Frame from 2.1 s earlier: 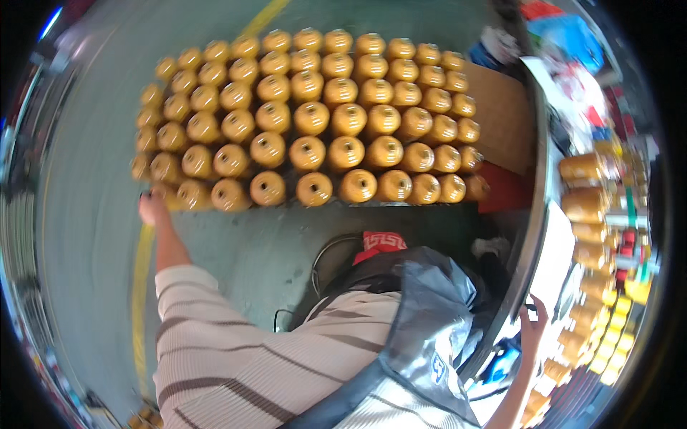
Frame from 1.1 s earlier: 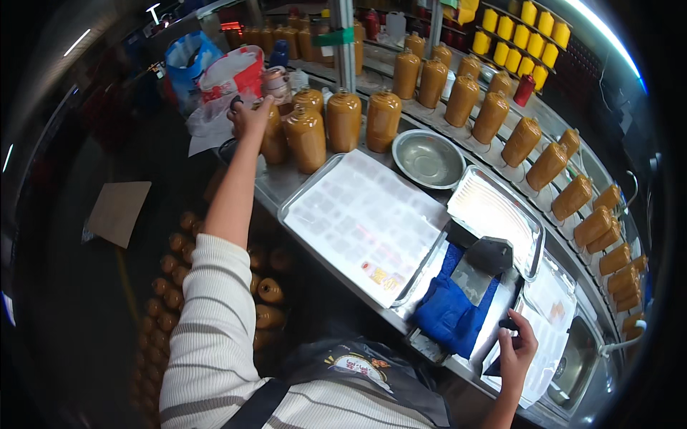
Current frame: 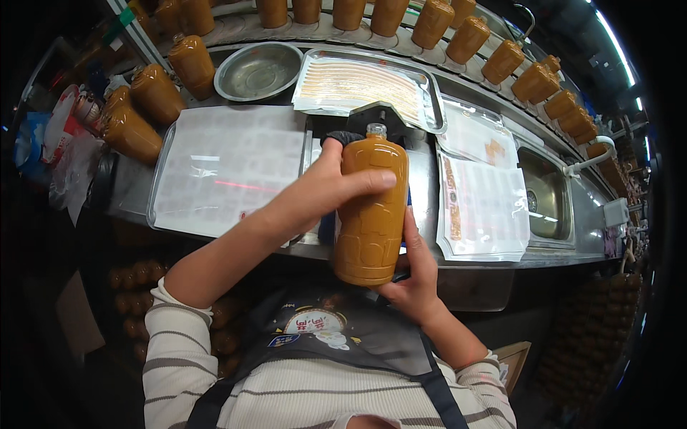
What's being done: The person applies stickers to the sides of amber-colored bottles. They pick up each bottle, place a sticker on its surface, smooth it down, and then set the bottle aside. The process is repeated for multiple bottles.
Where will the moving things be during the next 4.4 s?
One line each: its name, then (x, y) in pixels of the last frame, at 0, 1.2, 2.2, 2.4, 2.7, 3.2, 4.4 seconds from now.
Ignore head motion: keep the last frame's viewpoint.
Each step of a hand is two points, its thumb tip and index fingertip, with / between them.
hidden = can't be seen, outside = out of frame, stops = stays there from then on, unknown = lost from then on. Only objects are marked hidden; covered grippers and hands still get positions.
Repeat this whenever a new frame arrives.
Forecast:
amber bottle: (370, 209) (381, 182) (382, 188) (383, 188) (384, 190) (382, 193) (371, 185)
gold and red sticker: hidden (270, 224) (244, 160) (232, 136) (225, 125) (252, 95) (376, 175)
dark blue scraper card: hidden hidden (406, 237) (406, 237) (408, 235) hidden (407, 223)
left hand: (387, 162)/(358, 153) (236, 216)/(217, 179) (232, 138)/(209, 119) (222, 119)/(216, 110) (213, 112)/(208, 106) (242, 80)/(232, 80) (378, 128)/(368, 123)
right hand: (360, 274)/(402, 206) (379, 236)/(410, 173) (379, 241)/(412, 177) (379, 242)/(412, 179) (378, 243)/(412, 183) (379, 247)/(409, 185) (387, 187)/(401, 160)

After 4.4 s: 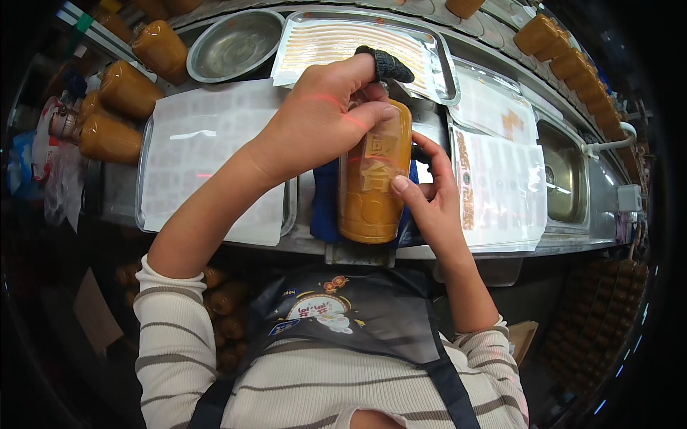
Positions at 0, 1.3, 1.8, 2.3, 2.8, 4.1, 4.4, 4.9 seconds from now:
gold and red sticker: (380, 152) (390, 157) (390, 156) (388, 155) (389, 160) stops
dark blue scraper card: (415, 222) (412, 232) (423, 245) (418, 248) (411, 235) (427, 193) (423, 195) (437, 201)
left hand: (388, 110)/(373, 101) (383, 189)/(356, 160) (384, 197)/(357, 144) (384, 194)/(356, 135) (388, 192)/(359, 163) (387, 123)/(377, 116) (383, 124)/(374, 117) (354, 137)/(327, 91)
right hand: (394, 181)/(412, 138) (395, 192)/(396, 132) (406, 190)/(427, 131) (402, 191)/(425, 130) (398, 186)/(397, 130) (408, 129)/(405, 110) (410, 133)/(402, 108) (424, 134)/(412, 115)

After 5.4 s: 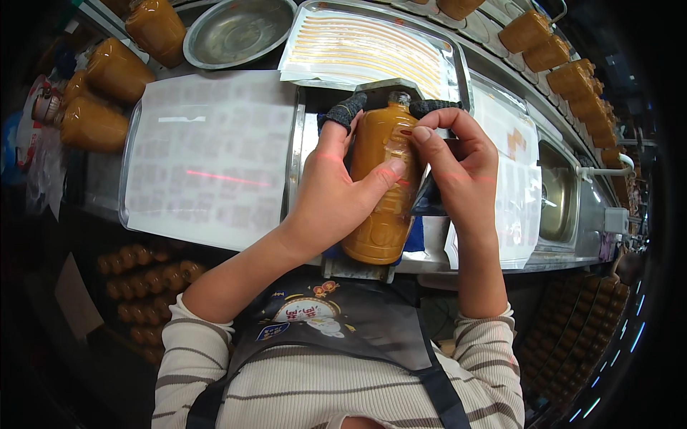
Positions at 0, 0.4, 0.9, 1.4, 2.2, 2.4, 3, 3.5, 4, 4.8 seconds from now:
dark blue scraper card: (429, 196) (428, 193) (427, 193) (438, 191) (431, 198) (429, 198) (423, 208) (424, 223) (422, 253) (412, 255)
left hand: (399, 166)/(369, 128) (397, 167)/(367, 108) (397, 165)/(370, 118) (397, 146)/(376, 104) (396, 126)/(385, 103) (398, 125)/(387, 103) (399, 129)/(380, 110) (388, 155)/(364, 118) (378, 198)/(353, 135) (384, 197)/(357, 145)
right hand: (418, 129)/(419, 125) (414, 127)/(417, 124) (413, 127)/(415, 126) (431, 121)/(428, 110) (415, 131)/(421, 116) (415, 131)/(422, 116) (411, 140)/(421, 116) (412, 164)/(425, 120) (409, 199)/(434, 140) (400, 198)/(434, 138)

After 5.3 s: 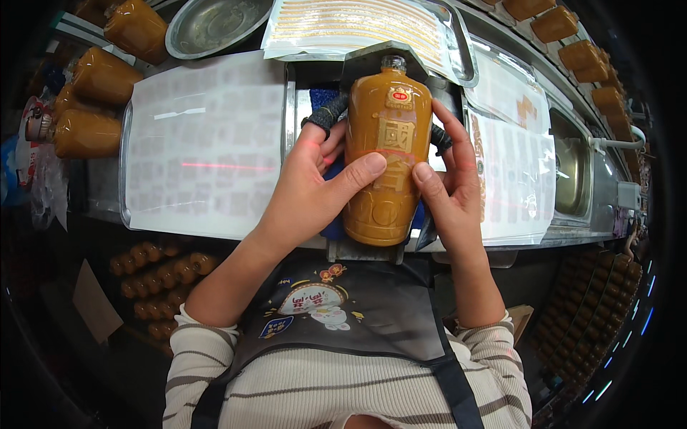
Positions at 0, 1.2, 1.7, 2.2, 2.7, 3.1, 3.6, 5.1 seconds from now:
dark blue scraper card: (428, 228) (418, 217) (417, 218) (428, 222) (425, 231) (429, 204) (425, 191) (432, 235)
left hand: (380, 163)/(350, 113) (381, 175)/(350, 115) (383, 174)/(354, 114) (382, 158)/(353, 118) (390, 160)/(359, 124) (387, 134)/(356, 99) (395, 102)/(376, 78) (383, 175)/(350, 138)
right hand: (414, 163)/(439, 102) (396, 163)/(401, 101) (394, 164)/(401, 102) (416, 159)/(442, 97) (408, 167)/(438, 101) (415, 135)/(436, 85) (407, 115)/(413, 86) (409, 174)/(436, 108)

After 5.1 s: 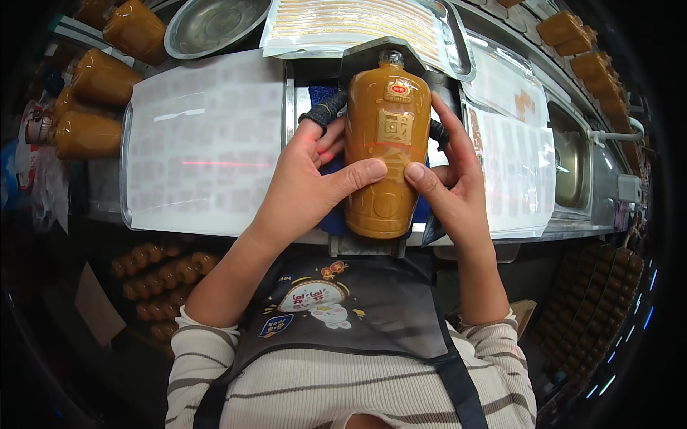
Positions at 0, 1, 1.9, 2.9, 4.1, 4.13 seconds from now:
dark blue scraper card: (435, 225) (440, 219) (459, 87) (447, 175) (414, 220) (414, 221)
left hand: (384, 165)/(350, 130) (385, 175)/(350, 127) (383, 186)/(356, 130) (384, 166)/(359, 108) (378, 167)/(375, 139) (377, 162)/(370, 136)
right hand: (410, 165)/(435, 100) (426, 152)/(442, 105) (451, 97)/(451, 62) (441, 164)/(458, 158) (404, 165)/(427, 156) (404, 165)/(427, 157)

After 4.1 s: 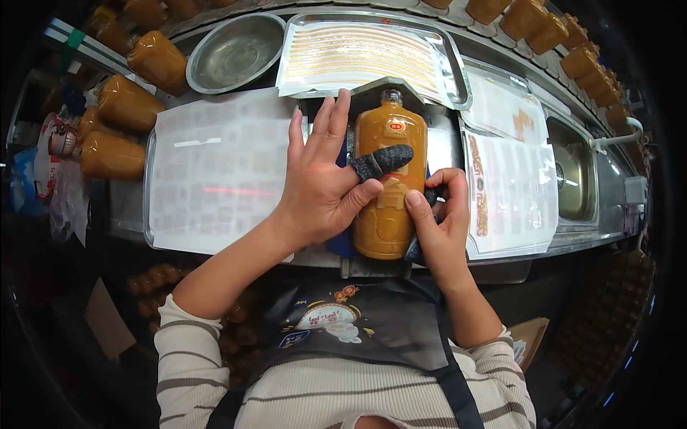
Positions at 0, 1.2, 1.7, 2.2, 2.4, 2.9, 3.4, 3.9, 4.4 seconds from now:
gold and red sticker: (394, 161) (390, 158) (393, 159) (397, 153) (396, 151) (402, 149) (391, 151) stops
dark blue scraper card: (419, 241) (414, 241) (415, 238) (456, 204) (453, 145) (419, 214) (445, 189) (447, 201) (431, 202)
left hand: (383, 188)/(377, 165) (383, 151)/(364, 145) (390, 158)/(384, 140) (385, 201)/(384, 181) (375, 239)/(382, 211) (378, 168)/(375, 148) (381, 168)/(371, 160) (397, 225)/(393, 200) (359, 174)/(355, 161)
right hand: (407, 191)/(429, 182) (405, 189)/(425, 181) (405, 187)/(426, 180) (466, 158)/(454, 159) (448, 144)/(454, 119) (422, 221)/(420, 215) (438, 183)/(452, 177) (445, 188)/(460, 180) (424, 185)/(441, 176)

